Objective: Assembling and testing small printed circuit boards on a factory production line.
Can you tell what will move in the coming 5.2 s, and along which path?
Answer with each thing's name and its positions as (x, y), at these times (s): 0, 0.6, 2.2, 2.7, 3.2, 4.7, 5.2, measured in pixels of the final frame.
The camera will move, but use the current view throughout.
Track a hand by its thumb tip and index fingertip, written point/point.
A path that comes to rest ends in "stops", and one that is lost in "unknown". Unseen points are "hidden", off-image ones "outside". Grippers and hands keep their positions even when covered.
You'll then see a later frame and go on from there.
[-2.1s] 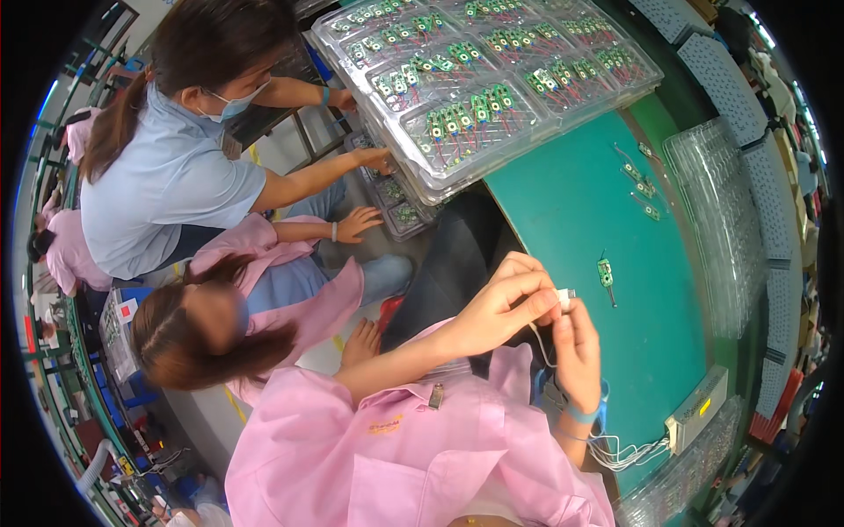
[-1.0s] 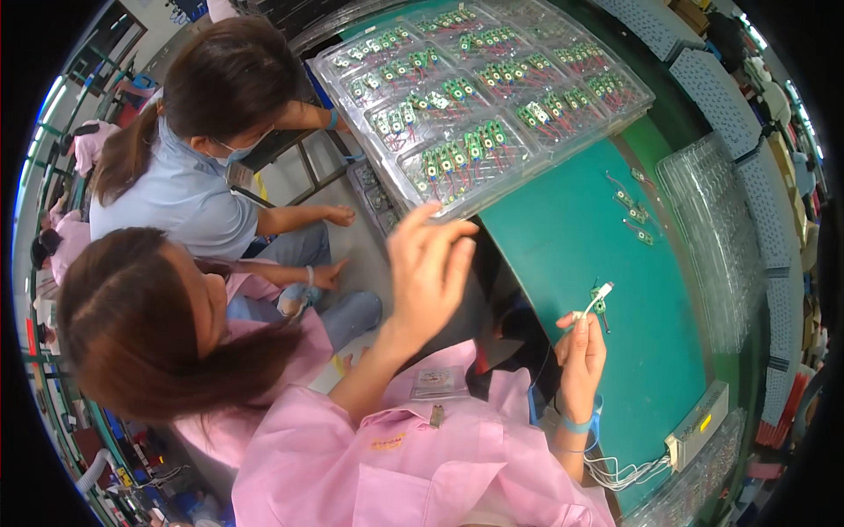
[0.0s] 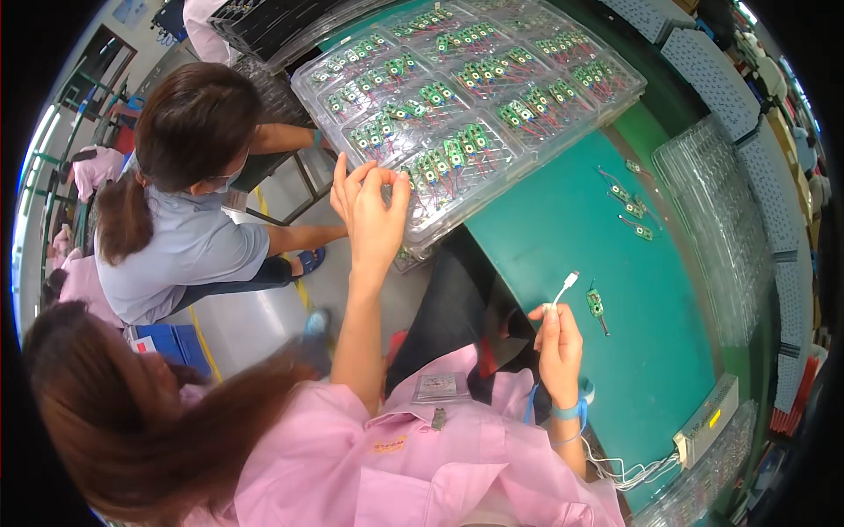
white USB test cable: (563, 290) (553, 303) hidden (543, 316) (542, 317) (534, 313) (534, 310)
left hand: (406, 182)/(393, 183) (437, 276)/(433, 272) (465, 398)/(458, 395) (466, 394)/(460, 394) (465, 393)/(459, 392) (457, 367)/(451, 367) (452, 357)/(447, 358)

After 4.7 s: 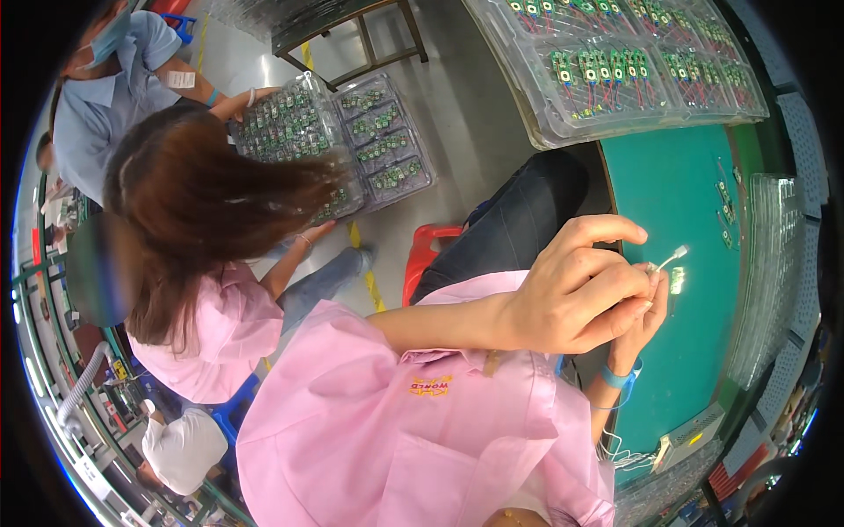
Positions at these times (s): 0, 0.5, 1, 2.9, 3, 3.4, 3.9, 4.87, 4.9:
white USB test cable: (669, 260) (668, 256) (669, 256) (672, 263) (672, 261) (669, 256) (669, 237) stops
right hand: (655, 274)/(633, 270) (653, 272)/(632, 266) (655, 272)/(634, 266) (657, 278)/(636, 272) (657, 278)/(636, 271) (656, 271)/(635, 268) (660, 258)/(649, 244) (662, 253)/(650, 236) (663, 254)/(650, 235)

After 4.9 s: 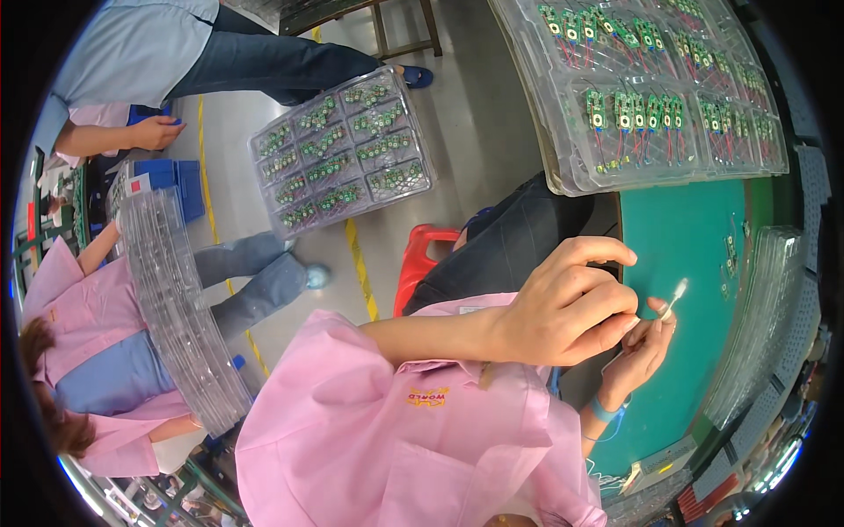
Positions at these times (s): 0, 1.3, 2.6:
white USB test cable: (674, 300) (666, 319) (661, 325)
left hand: (624, 313)/(627, 311) (609, 371)/(606, 370) (602, 394)/(600, 392)
right hand: (660, 321)/(652, 300) (652, 333)/(649, 311) (648, 339)/(644, 315)

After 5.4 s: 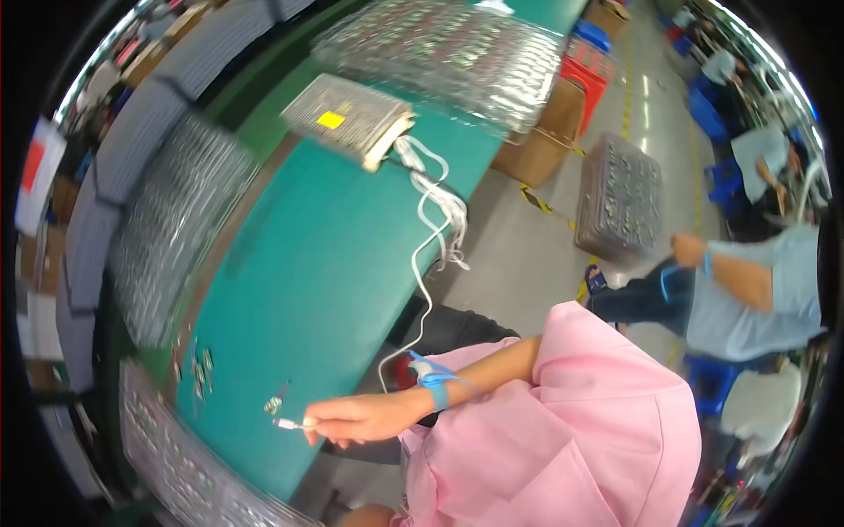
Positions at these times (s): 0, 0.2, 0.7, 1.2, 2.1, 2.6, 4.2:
white USB test cable: (295, 426) (346, 346) (307, 309) (309, 319) (295, 321) (288, 351) (291, 361)
right hand: (325, 430)/(318, 439) (381, 366)/(366, 375) (606, 173)/(613, 156) (628, 173)/(634, 166) (610, 188)/(613, 168) (501, 205)/(507, 171) (436, 284)/(425, 242)

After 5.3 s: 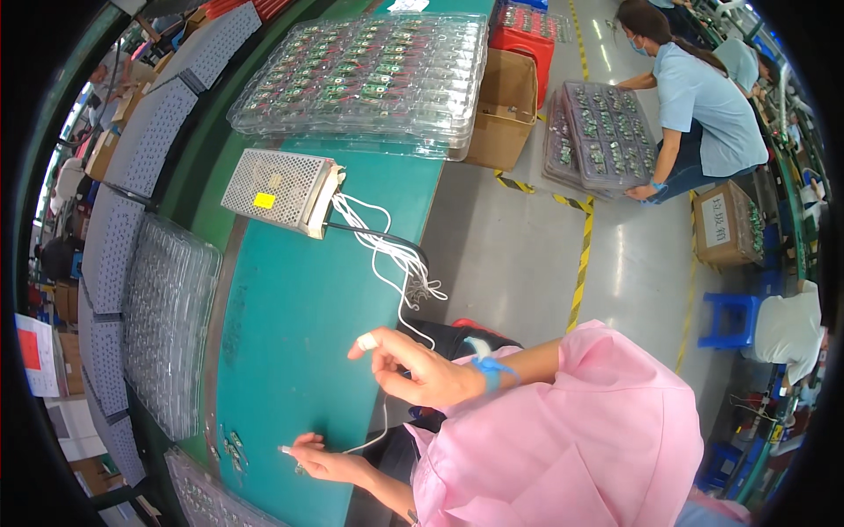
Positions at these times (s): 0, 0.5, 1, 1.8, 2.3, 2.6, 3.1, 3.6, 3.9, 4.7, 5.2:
white USB test cable: (291, 452) (294, 450) (289, 446) (289, 456) (289, 462) (288, 467) (288, 466) (290, 464) (291, 463) (294, 467) (282, 484)
right hand: (382, 378)/(355, 351) (379, 374)/(354, 346) (378, 370)/(353, 347) (365, 407)/(334, 387) (364, 407)/(332, 387) (357, 416)/(326, 397) (353, 415)/(324, 397) (364, 381)/(325, 353) (392, 297)/(361, 251) (388, 262)/(372, 220) (351, 182)/(343, 143)

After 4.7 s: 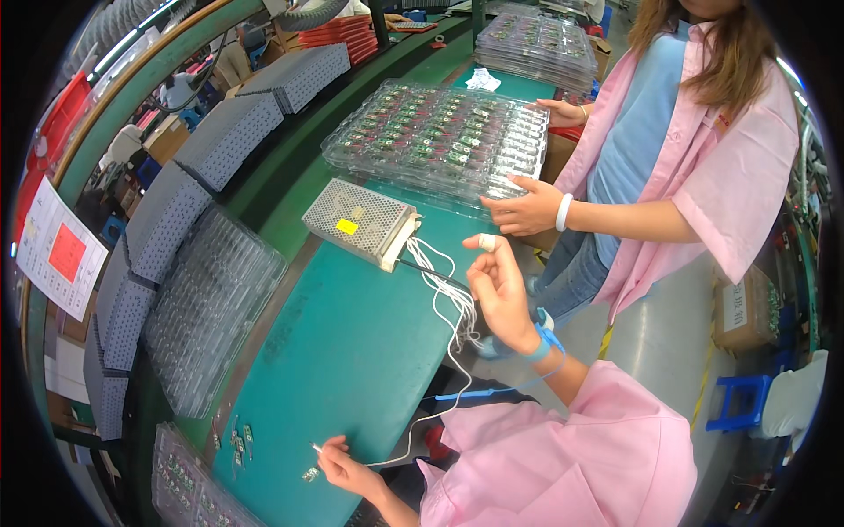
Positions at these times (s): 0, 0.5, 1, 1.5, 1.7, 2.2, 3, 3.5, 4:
white USB test cable: (322, 452) (306, 464) (319, 449) (313, 449) (316, 448) (322, 447) (318, 450) (316, 444) (319, 441)
left hand: (326, 449)/(346, 442) (308, 461)/(319, 445) (316, 450)/(316, 435) (313, 445)/(310, 430) (315, 447)/(314, 431) (321, 447)/(321, 433) (317, 448)/(320, 434) (316, 445)/(329, 442) (320, 444)/(335, 445)
right hand: (472, 276)/(468, 243) (447, 218)/(448, 187) (440, 196)/(452, 160) (437, 195)/(448, 158) (434, 200)/(448, 161) (436, 200)/(446, 161) (439, 196)/(446, 160) (437, 203)/(445, 165) (442, 204)/(444, 165)

